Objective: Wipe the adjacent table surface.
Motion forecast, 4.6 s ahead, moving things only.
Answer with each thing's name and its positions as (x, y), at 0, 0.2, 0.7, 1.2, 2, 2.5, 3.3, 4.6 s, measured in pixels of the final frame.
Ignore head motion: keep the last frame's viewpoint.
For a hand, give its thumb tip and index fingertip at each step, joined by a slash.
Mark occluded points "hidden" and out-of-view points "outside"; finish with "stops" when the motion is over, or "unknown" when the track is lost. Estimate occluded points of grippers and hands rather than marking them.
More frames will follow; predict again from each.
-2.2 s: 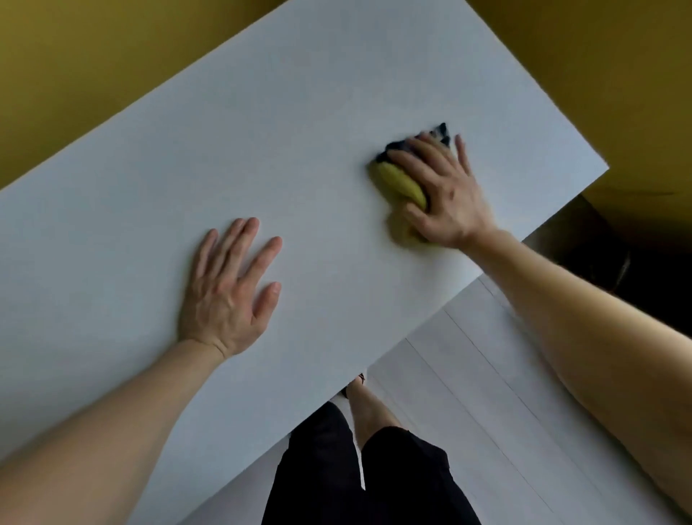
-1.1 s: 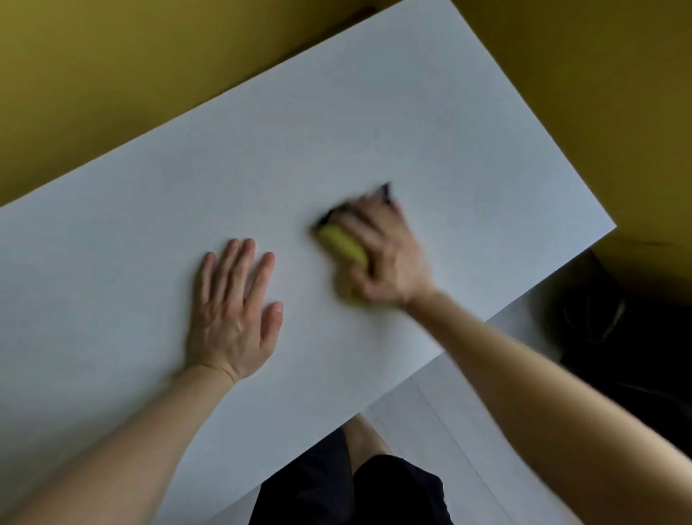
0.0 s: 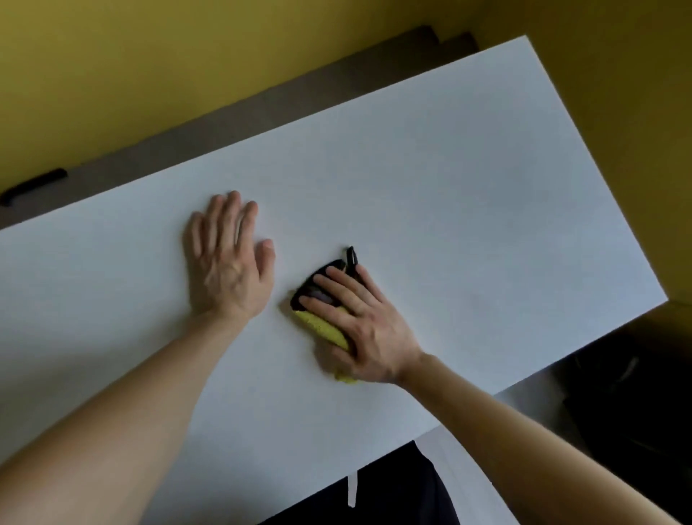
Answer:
yellow cleaning cloth with black trim: (328, 315) (377, 168) (321, 293) (271, 169) (424, 107) (389, 105) (510, 52) (512, 84)
left hand: (262, 235)/(243, 200) (262, 235)/(244, 199) (262, 236)/(244, 199) (260, 235)/(242, 199) (271, 222)/(247, 197) (371, 188)/(348, 129) (439, 204)/(442, 98) (446, 254)/(467, 151)
right hand: (324, 343)/(303, 296) (368, 171)/(370, 128) (322, 305)/(300, 270) (267, 177)/(253, 140) (418, 119)/(415, 78) (387, 120)/(376, 79) (505, 54)/(518, 29) (502, 81)/(523, 62)

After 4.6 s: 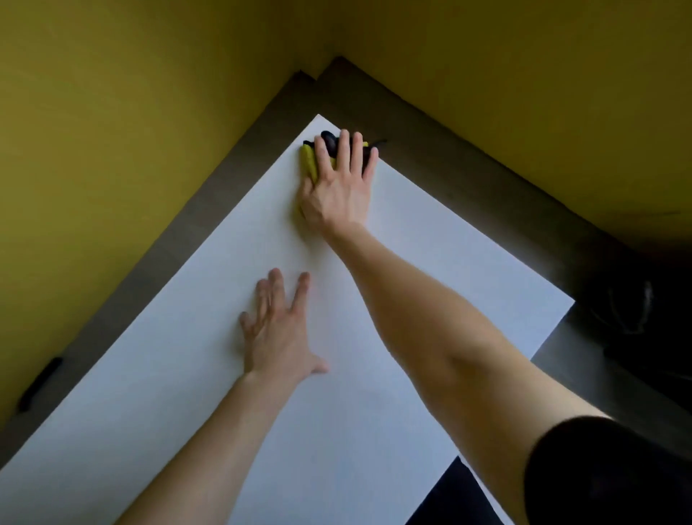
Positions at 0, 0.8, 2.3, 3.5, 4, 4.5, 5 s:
yellow cleaning cloth with black trim: (324, 165) (362, 188) (371, 218) outside (198, 482) (231, 304) (246, 361)
left hand: (332, 360)/(301, 260) (332, 372)/(306, 265) (278, 426)/(237, 312) outside outside outside outside
right hand: (310, 172)/(326, 139) (349, 205)/(360, 163) (365, 226)/(367, 187) outside/(135, 522) (197, 512)/(177, 460) (222, 330)/(232, 282) (246, 382)/(223, 344)

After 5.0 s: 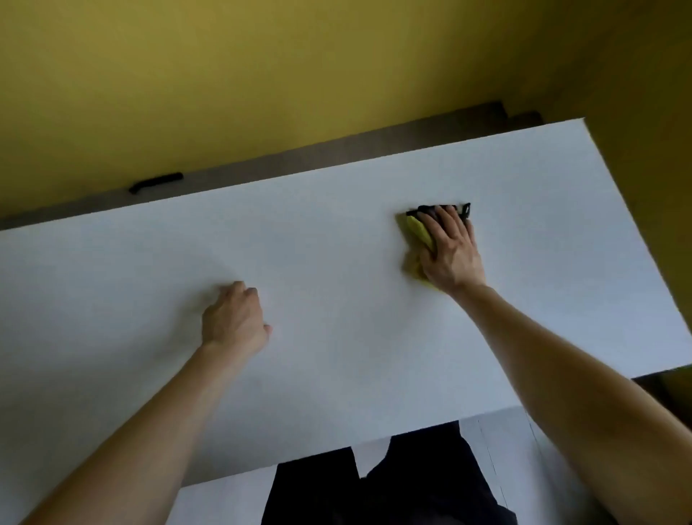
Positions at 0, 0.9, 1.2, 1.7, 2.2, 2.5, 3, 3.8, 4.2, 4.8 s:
yellow cleaning cloth with black trim: (428, 236) (485, 276) (535, 258) (618, 238) (602, 206) (591, 199) (564, 136) (607, 199) (567, 141) (565, 138)
left hand: (269, 319)/(253, 297) (482, 297)/(465, 302) (522, 274)/(523, 246) (604, 224)/(602, 207) (561, 193)/(559, 182) (554, 183)/(551, 165) stops
right hand: (419, 248)/(418, 215) (609, 310)/(593, 290) (597, 265)/(581, 213) (627, 264)/(647, 252) (590, 242)/(601, 210) (593, 214)/(604, 185) (571, 126)/(568, 118) (606, 206)/(612, 177) (566, 144)/(575, 118) (564, 144)/(571, 117)

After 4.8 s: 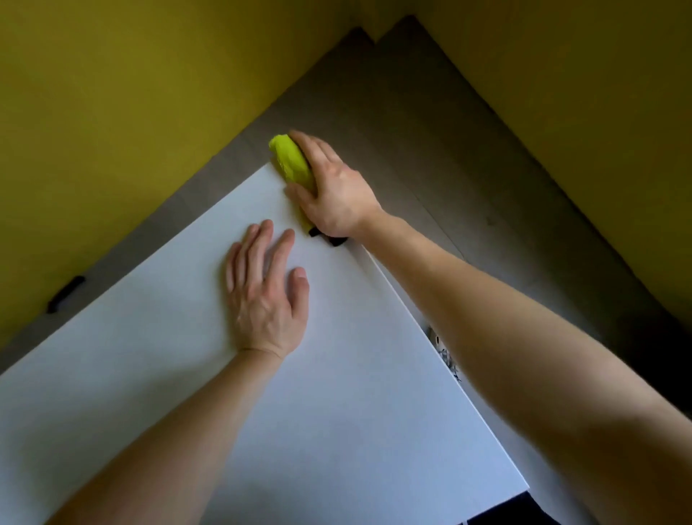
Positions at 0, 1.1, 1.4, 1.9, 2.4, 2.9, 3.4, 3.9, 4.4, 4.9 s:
yellow cleaning cloth with black trim: (296, 173) (477, 428) (322, 202) (452, 392) (478, 431) outside (471, 510) (465, 513) (487, 487) outside
left hand: (292, 262)/(281, 228) (366, 404)/(332, 281) (363, 400)/(333, 280) (364, 401)/(331, 279) (361, 395)/(331, 276) (345, 505)/(370, 466) stops
right hand: (291, 188)/(294, 135) (464, 429)/(474, 381) (314, 217)/(324, 167) (436, 392)/(447, 347) (463, 431)/(476, 393) outside (462, 518)/(519, 511) (453, 520)/(510, 509) (480, 501)/(533, 482) outside

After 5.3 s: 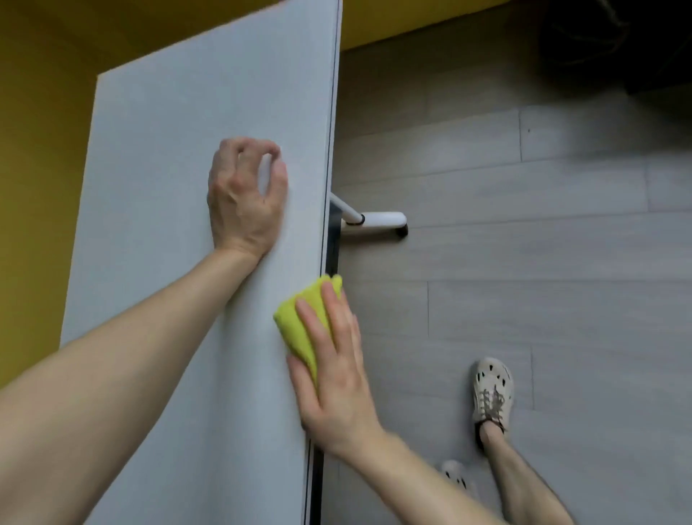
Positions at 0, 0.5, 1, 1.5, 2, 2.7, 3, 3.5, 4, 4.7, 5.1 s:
yellow cleaning cloth with black trim: (306, 330) (295, 470) (298, 374) (311, 228) (311, 233) (308, 299) outside (292, 515) (297, 461) (293, 512) outside
left hand: (274, 160)/(272, 149) (263, 370)/(261, 329) (263, 366)/(261, 326) (259, 368)/(258, 329) (260, 369)/(258, 329) (256, 367)/(261, 328) (263, 416)/(268, 373) outside outside outside outside
right hand: (292, 347)/(298, 291) (275, 487)/(285, 436) (292, 385)/(306, 336) (302, 247)/(315, 195) (303, 248)/(314, 194) (298, 316)/(312, 261) outside outside/(296, 478) (288, 480)/(300, 427) outside/(297, 477) outside

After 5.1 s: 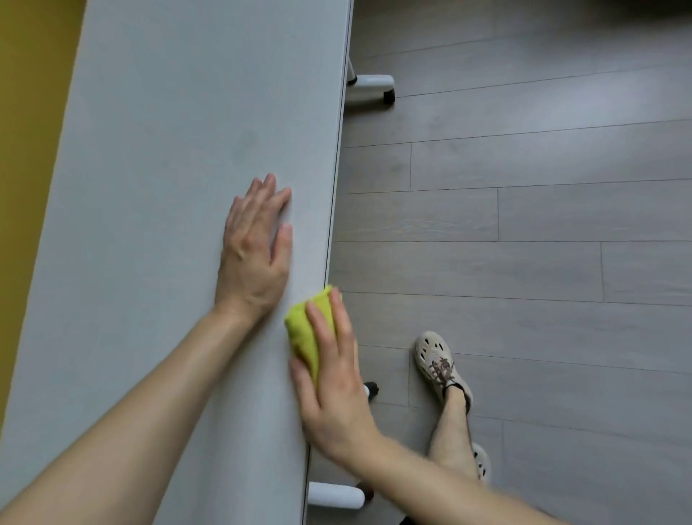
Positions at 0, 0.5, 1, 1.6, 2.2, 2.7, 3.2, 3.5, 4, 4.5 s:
yellow cleaning cloth with black trim: (308, 336) (299, 453) (305, 412) (307, 408) (306, 453) (303, 480) outside outside outside outside
left hand: (282, 223)/(284, 192) (261, 432)/(250, 380) (258, 425)/(250, 376) (257, 422)/(250, 376) outside/(255, 474) outside outside outside outside outside
right hand: (291, 349)/(307, 291) (280, 472)/(302, 417) (290, 423)/(313, 370) (291, 418)/(319, 365) (281, 477)/(311, 410) (281, 503)/(313, 440) outside outside outside outside

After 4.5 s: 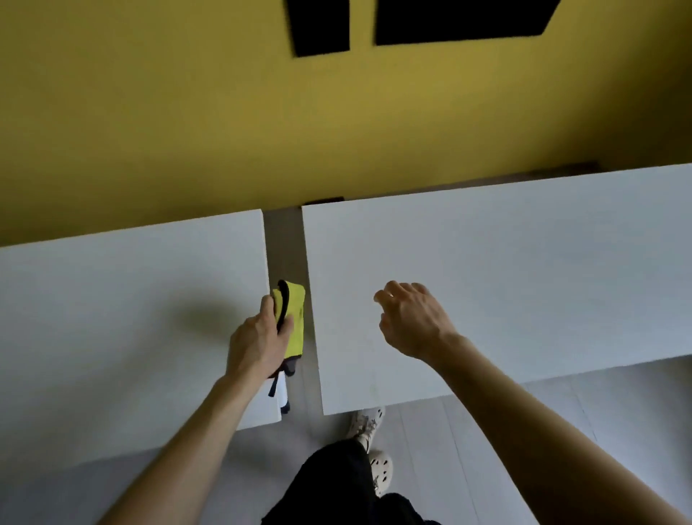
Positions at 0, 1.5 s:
yellow cleaning cloth with black trim: (288, 324) (310, 223)
left hand: (288, 312)/(271, 311) (316, 219)/(294, 211)
right hand: (388, 309)/(383, 301) (351, 262)/(343, 239)

